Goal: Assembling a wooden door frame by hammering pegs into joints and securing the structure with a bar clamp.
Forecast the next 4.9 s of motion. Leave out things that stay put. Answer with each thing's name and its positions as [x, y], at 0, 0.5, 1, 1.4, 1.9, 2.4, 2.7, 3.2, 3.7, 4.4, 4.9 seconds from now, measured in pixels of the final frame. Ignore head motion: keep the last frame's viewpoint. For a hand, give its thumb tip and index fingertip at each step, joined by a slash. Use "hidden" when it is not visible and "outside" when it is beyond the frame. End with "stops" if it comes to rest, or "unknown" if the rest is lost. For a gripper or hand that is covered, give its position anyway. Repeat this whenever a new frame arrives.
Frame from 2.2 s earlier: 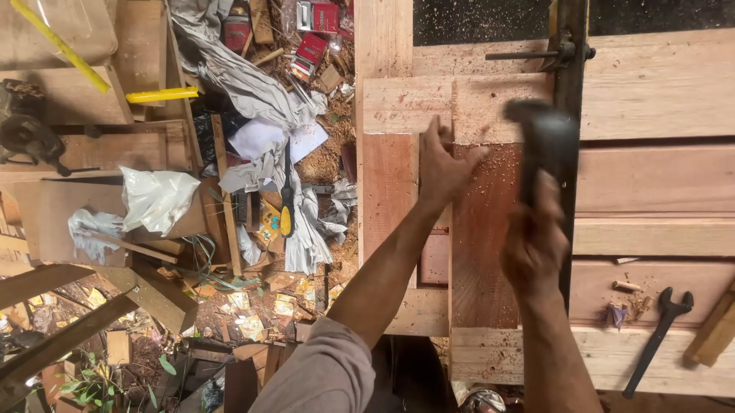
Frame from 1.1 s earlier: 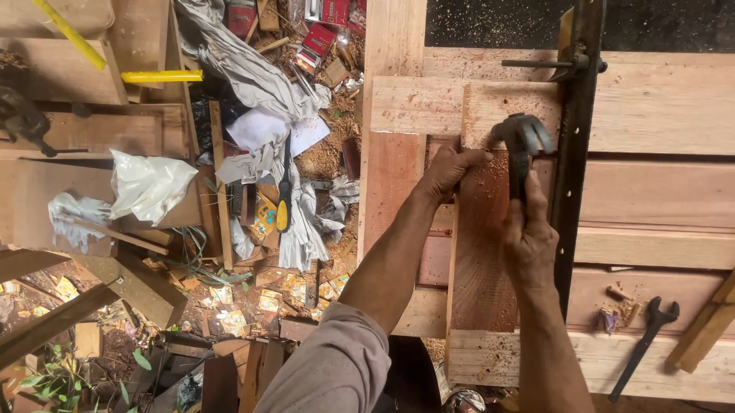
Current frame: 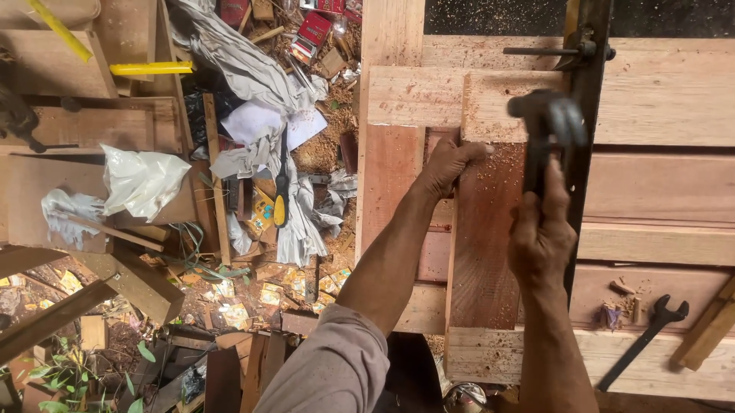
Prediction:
claw hammer: [543, 138] [523, 148] [532, 202] [512, 306] [523, 304] [519, 303] [528, 339] [537, 304] [530, 303] stops
small wooden peg: [621, 287] [621, 287] [621, 287] [621, 287] [656, 312] [704, 347] [674, 341] [544, 243] [501, 160] [515, 104] [516, 103]
left hand: [492, 155]/[484, 137] [477, 153]/[473, 138] [489, 146]/[455, 130] [524, 180]/[517, 171] [647, 293]/[632, 292] [727, 362]/[722, 356] [695, 351]/[711, 341] [566, 262]/[562, 236] [515, 172]/[513, 162] [527, 113]/[520, 108] [531, 113]/[522, 102]
right hand: [531, 196]/[550, 159] [514, 201]/[529, 170] [510, 246]/[521, 230] [501, 349]/[525, 327] [511, 348]/[529, 332] [512, 350]/[523, 321] [519, 353]/[541, 325] [528, 352]/[531, 321] [505, 346]/[525, 321] [502, 339]/[520, 321] [502, 340]/[522, 321]

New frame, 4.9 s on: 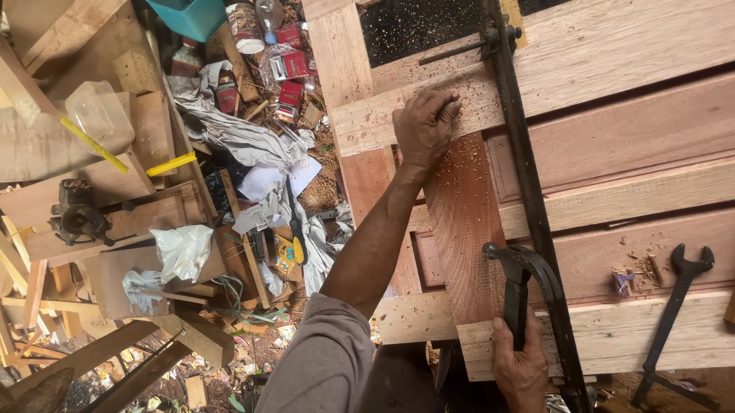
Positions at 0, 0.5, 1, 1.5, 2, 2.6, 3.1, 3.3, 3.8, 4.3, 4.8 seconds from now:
claw hammer: [517, 281] [496, 184] [471, 106] [484, 87] [487, 96] [505, 84] [468, 104] [526, 110] [537, 95] [465, 121] [496, 264]
small wooden peg: [455, 98] [458, 110] [449, 101] [440, 92] stops
left hand: [459, 104]/[452, 96] [460, 106]/[457, 103] [457, 103]/[454, 104] [426, 115]/[379, 98] [430, 134]/[425, 139] [428, 135]/[418, 143] [439, 141]/[448, 132] [438, 142]/[448, 132] [432, 140]/[442, 133] [436, 138]/[447, 127] [425, 133]/[404, 122]
right hand: [498, 326]/[520, 304] [500, 235]/[511, 197] [481, 164]/[482, 125] [495, 157]/[501, 115] [497, 158]/[511, 116] [503, 163]/[523, 125] [481, 171]/[483, 133] [497, 191]/[520, 146] [491, 171]/[503, 136] [469, 173]/[475, 137] [497, 314]/[515, 282]

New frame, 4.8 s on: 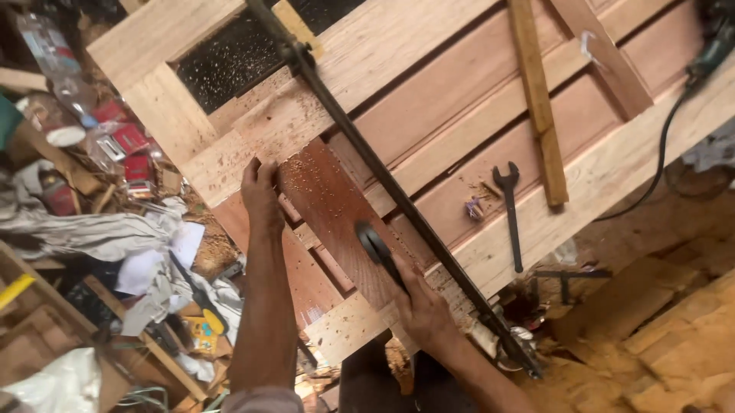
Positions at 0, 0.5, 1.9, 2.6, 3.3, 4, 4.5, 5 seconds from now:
claw hammer: [377, 249] [406, 277] [413, 262] [419, 261] [418, 260] [304, 149] [243, 108] [261, 115]
small wooden peg: [490, 190] [490, 190] [375, 194] [264, 120] [263, 110] [268, 111] [270, 111] [273, 122]
left hand: [273, 161]/[255, 158] [481, 183]/[488, 177] [379, 205]/[378, 196] [259, 124]/[260, 125] [264, 114]/[265, 117] [268, 113]/[263, 112] [270, 114]/[267, 114] [263, 137]/[271, 131]
right hand: [397, 291]/[396, 256] [418, 310]/[420, 280] [428, 305]/[428, 279] [415, 308]/[430, 283] [414, 304]/[428, 283] [335, 191]/[325, 154] [280, 152]/[260, 119] [297, 153]/[282, 123]

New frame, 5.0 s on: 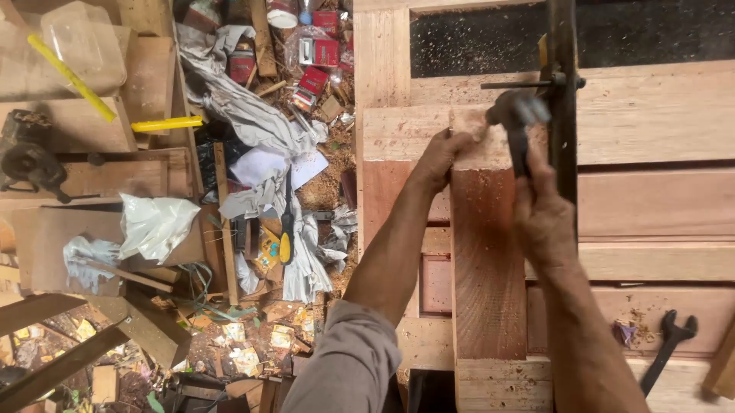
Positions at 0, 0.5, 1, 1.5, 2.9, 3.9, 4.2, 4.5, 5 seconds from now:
claw hammer: [517, 126] [575, 128] [651, 127] [603, 112] [508, 121] [536, 223] [507, 368] [504, 370] [514, 374]
left hand: [482, 140]/[477, 134] [478, 141]/[465, 147] [476, 140]/[463, 146] [476, 140]/[466, 143] [469, 140]/[468, 136] [474, 142]/[468, 150] [454, 215]/[456, 203] [639, 320]/[634, 310] [622, 308]/[657, 308]
right hand: [523, 181]/[530, 146] [547, 199]/[529, 224] [602, 210]/[625, 165] [570, 196]/[601, 161] [515, 177]/[521, 141] [527, 271]/[551, 238] outside/[524, 388] [502, 412]/[522, 391] outside/[541, 407]

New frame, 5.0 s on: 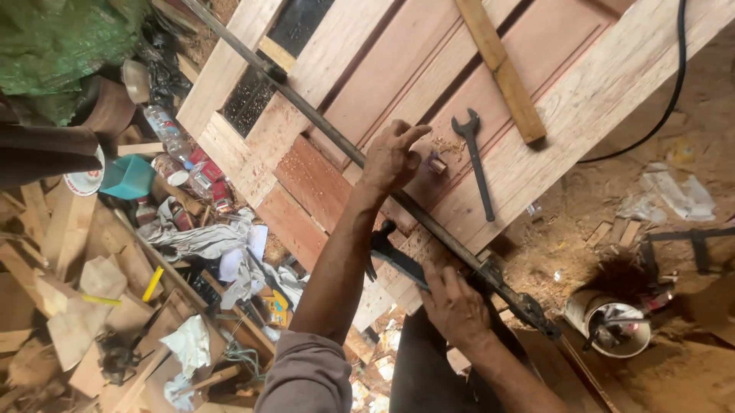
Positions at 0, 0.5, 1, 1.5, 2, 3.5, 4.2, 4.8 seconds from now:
claw hammer: [393, 255] [411, 269] [411, 269] [411, 269] [383, 251] [466, 291] [468, 289] [446, 311]
small wooden peg: hidden hidden hidden [462, 207] [399, 275] [414, 285] [416, 282] [421, 286]
left hand: [409, 152]/[429, 130] [435, 186]/[433, 165] [435, 179]/[435, 157] [425, 192]/[423, 179] [375, 282]/[371, 271] [408, 293]/[410, 289] [415, 290]/[411, 286] [417, 294]/[410, 289]
right hand: [420, 291]/[425, 260] [445, 246]/[447, 224] [439, 173]/[443, 169] [459, 212]/[451, 209] [411, 300]/[421, 271] [466, 329]/[474, 325] [470, 330]/[472, 320] [478, 359]/[467, 333]

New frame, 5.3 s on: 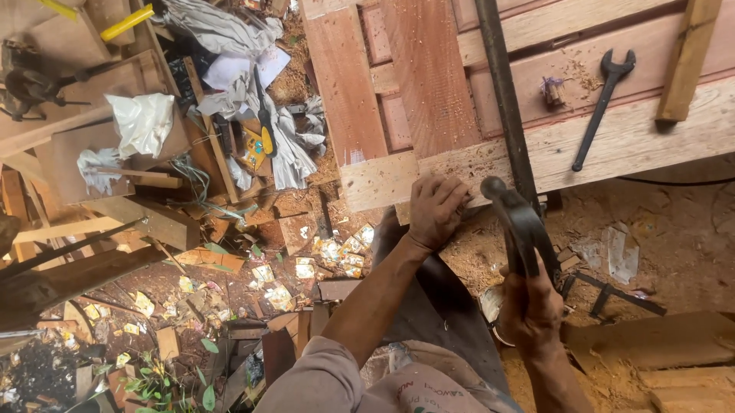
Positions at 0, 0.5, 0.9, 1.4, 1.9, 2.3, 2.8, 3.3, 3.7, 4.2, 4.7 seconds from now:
claw hammer: [519, 232] [547, 271] [560, 259] [531, 237] [489, 213] [490, 217] [577, 269] [517, 239] [492, 214] stops
left hand: [472, 196]/[466, 188] [453, 209]/[404, 186] [460, 210]/[466, 195] [462, 210]/[460, 206] [458, 213]/[451, 206] [465, 213]/[454, 206] [466, 212]/[454, 204] [463, 212]/[462, 207] [460, 215]/[452, 202] stops
right hand: [513, 282]/[531, 256] [526, 306]/[522, 289] [531, 305]/[540, 293] [525, 289]/[538, 271] [495, 258]/[501, 222] [491, 263]/[492, 230] [547, 293]/[514, 281] [511, 285]/[517, 270] [491, 258]/[500, 227] stops

